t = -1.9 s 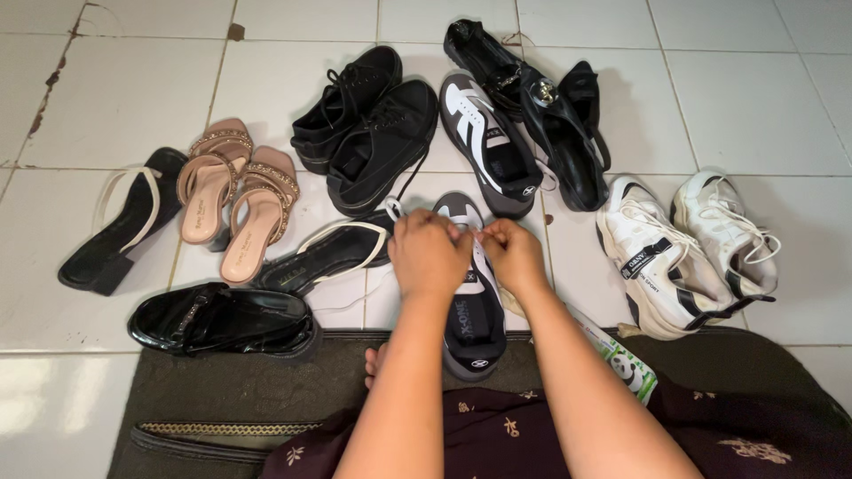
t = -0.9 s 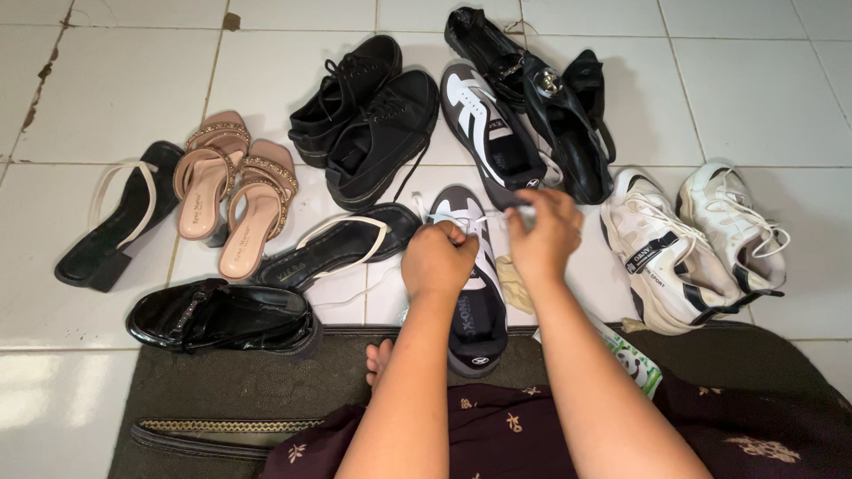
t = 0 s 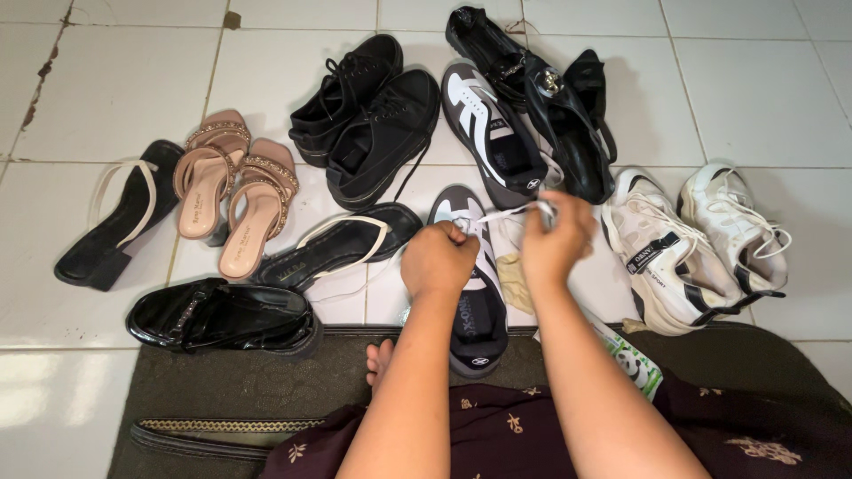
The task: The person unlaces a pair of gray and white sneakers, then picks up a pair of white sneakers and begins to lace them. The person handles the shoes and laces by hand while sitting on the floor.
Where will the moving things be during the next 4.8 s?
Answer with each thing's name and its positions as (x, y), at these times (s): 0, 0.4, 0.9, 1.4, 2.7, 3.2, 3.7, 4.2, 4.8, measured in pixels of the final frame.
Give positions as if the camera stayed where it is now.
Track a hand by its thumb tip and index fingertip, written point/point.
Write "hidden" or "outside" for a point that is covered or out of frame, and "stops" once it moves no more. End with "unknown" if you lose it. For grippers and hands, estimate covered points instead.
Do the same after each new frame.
white shoelace: (513, 210) (477, 227) (497, 214) (485, 211) (482, 224) (504, 213) (491, 219) stops
left hand: (472, 240)/(462, 244) (469, 245)/(458, 237) (468, 240)/(454, 218) (469, 244)/(448, 214) (467, 245)/(436, 226) stops
right hand: (536, 208)/(542, 198) (484, 230)/(488, 229) (522, 217)/(520, 215) (492, 227)/(493, 198) (499, 233)/(493, 229) (530, 216)/(532, 204) (509, 229)/(504, 224) (495, 230)/(493, 215) (508, 215)/(506, 217)

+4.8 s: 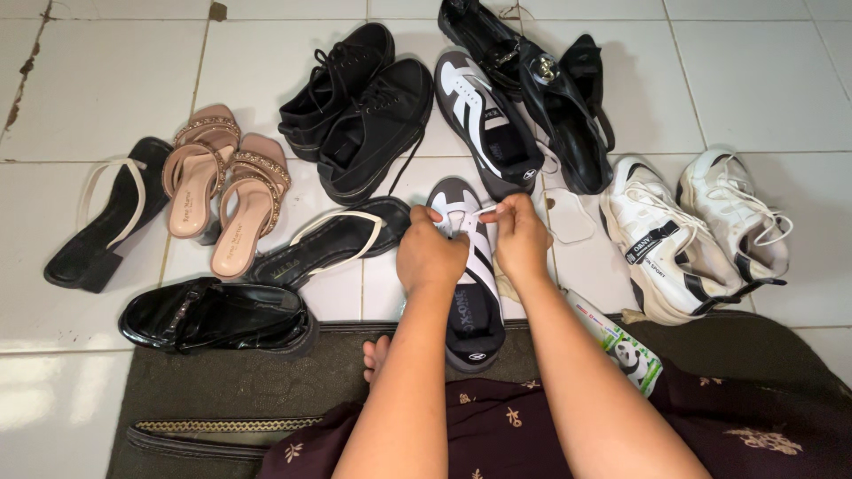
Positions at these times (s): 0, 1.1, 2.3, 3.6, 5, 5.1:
gray and white sneaker: (466, 277) (463, 273) (452, 174) (476, 153) stops
gray and white sneaker: (487, 122) (487, 122) (497, 105) stops
white shoelace: (490, 210) (555, 196) (562, 224) (562, 224) (562, 224) hidden
white chunky sneaker: (659, 241) (659, 241) (659, 241) (670, 234) (637, 217) (620, 220)
white chunky sneaker: (733, 217) (733, 217) (733, 217) (748, 219) (774, 188) (761, 192)
left hand: (464, 238)/(433, 221) (462, 245)/(421, 215) (439, 202)/(410, 190) (643, 234)/(633, 206) (613, 238)/(593, 251) (593, 245)/(577, 258)
right hand: (505, 206)/(502, 209) (505, 209)/(515, 198) (495, 163)/(489, 166) (754, 212)/(752, 207) (753, 218)/(749, 223) (748, 219)/(739, 215)

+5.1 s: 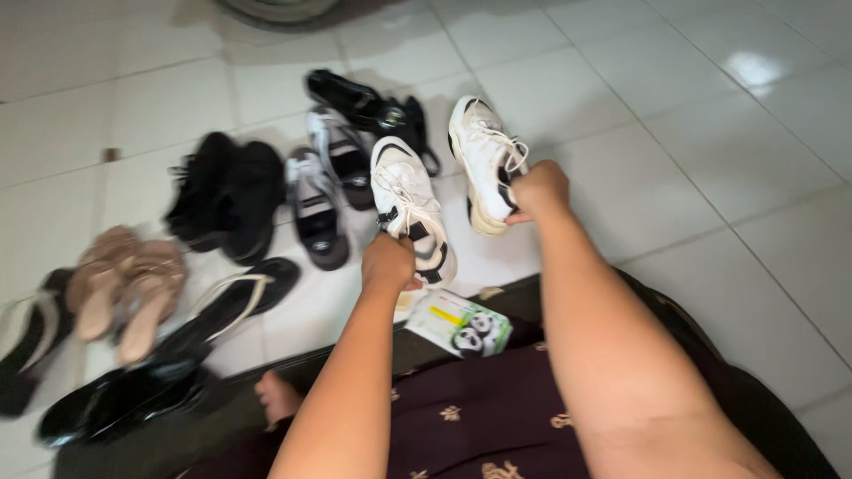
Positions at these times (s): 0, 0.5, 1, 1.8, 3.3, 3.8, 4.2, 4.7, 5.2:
white chunky sneaker: (411, 210) (269, 283) (232, 321) (259, 258) (291, 253) (292, 258) (288, 258) (293, 259) (287, 246)
white chunky sneaker: (486, 162) (351, 248) (320, 285) (337, 242) (355, 209) (367, 199) (373, 212) stops
crumpled beige cloth: (403, 301) (403, 301) hidden hidden hidden hidden (451, 284) (407, 337) (407, 337)
left hand: (406, 236)/(406, 250) (273, 316)/(272, 326) (238, 349)/(255, 365) (268, 286)/(273, 303) (287, 275)/(278, 273) (287, 280)/(279, 274) (287, 284)/(280, 275) (292, 284)/(285, 274) (275, 253)/(231, 234)
right hand: (517, 185)/(517, 184) (410, 241)/(399, 221) (384, 277)/(365, 252) (375, 231)/(371, 223) (345, 284)/(346, 263) (379, 241)/(383, 233) (428, 257)/(426, 255) (391, 278)/(393, 274) (323, 240)/(315, 235)

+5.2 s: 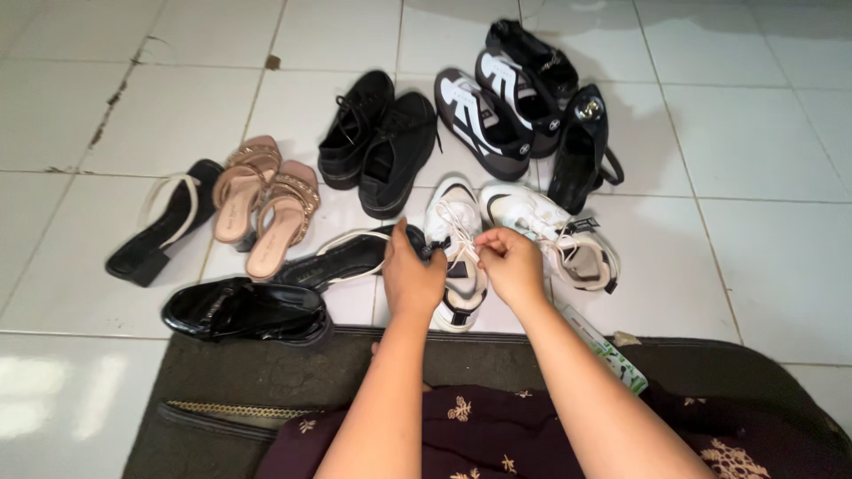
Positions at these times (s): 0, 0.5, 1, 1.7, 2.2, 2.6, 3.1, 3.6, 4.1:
left hand: (440, 252)/(401, 219) (455, 255)/(450, 244) (448, 245)/(447, 235) (456, 250)/(458, 239) (457, 249)/(458, 240) (456, 249)/(463, 239) (470, 251)/(480, 245) (461, 240)/(463, 238) (458, 256)/(467, 226)
right hand: (482, 250)/(476, 243) (478, 248)/(473, 240) (461, 262)/(460, 248) (518, 203)/(514, 204) (574, 167)/(572, 166) (567, 172)/(569, 167) (500, 230)/(500, 229) (492, 246)/(489, 235) (498, 221)/(501, 233)

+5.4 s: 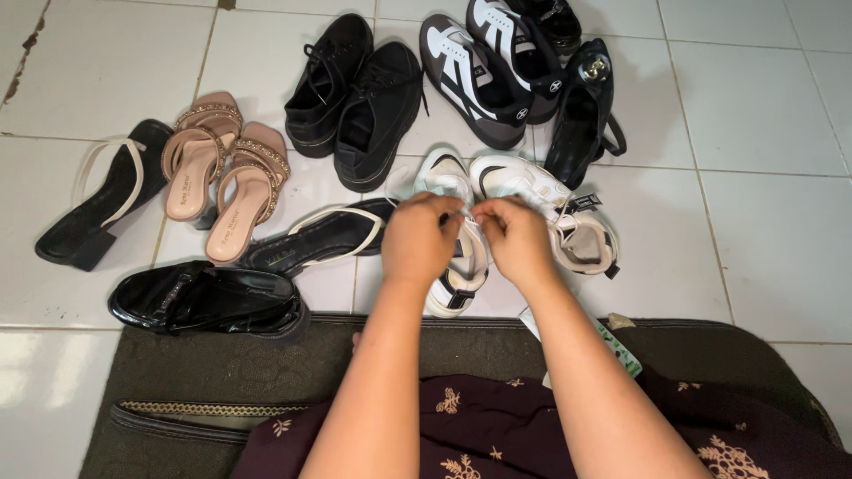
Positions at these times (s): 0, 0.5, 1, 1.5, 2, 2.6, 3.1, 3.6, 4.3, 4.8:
left hand: (457, 220)/(458, 207) (454, 218)/(452, 215) (446, 211)/(441, 212) (444, 193)/(443, 214) (362, 157)/(381, 177) (375, 200)/(370, 211) (453, 244)/(437, 197) (429, 230)/(425, 203) (431, 233)/(422, 214) (444, 241)/(432, 216)
right hand: (482, 218)/(476, 212) (465, 226)/(465, 215) (464, 227)/(463, 219) (471, 228)/(468, 224) (502, 196)/(498, 200) (509, 205)/(511, 197) (459, 243)/(462, 207) (483, 228)/(481, 203) (481, 232)/(465, 211) (447, 238)/(451, 219)

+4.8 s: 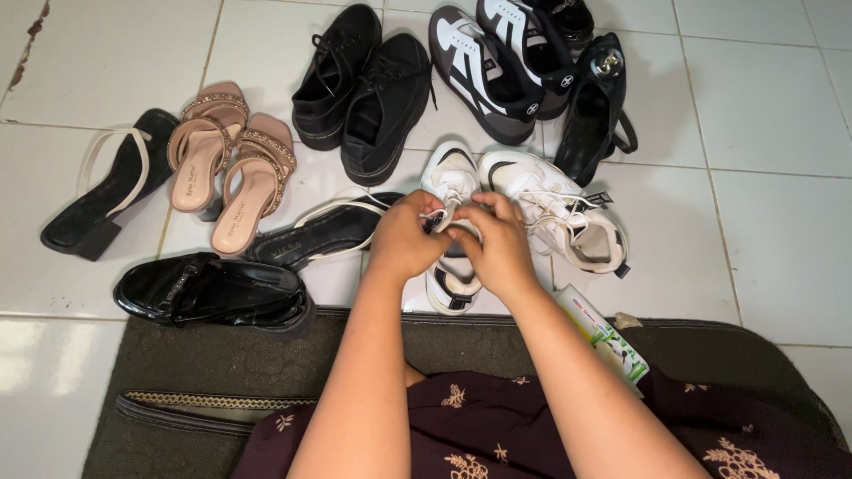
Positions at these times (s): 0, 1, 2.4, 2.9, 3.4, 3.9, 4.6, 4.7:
right hand: (453, 233)/(458, 215) (456, 224)/(461, 211) (474, 217)/(476, 212) (490, 204)/(492, 193) (487, 216)/(487, 208) (470, 220)/(476, 206) (504, 199)/(507, 191) (505, 202)/(508, 184)

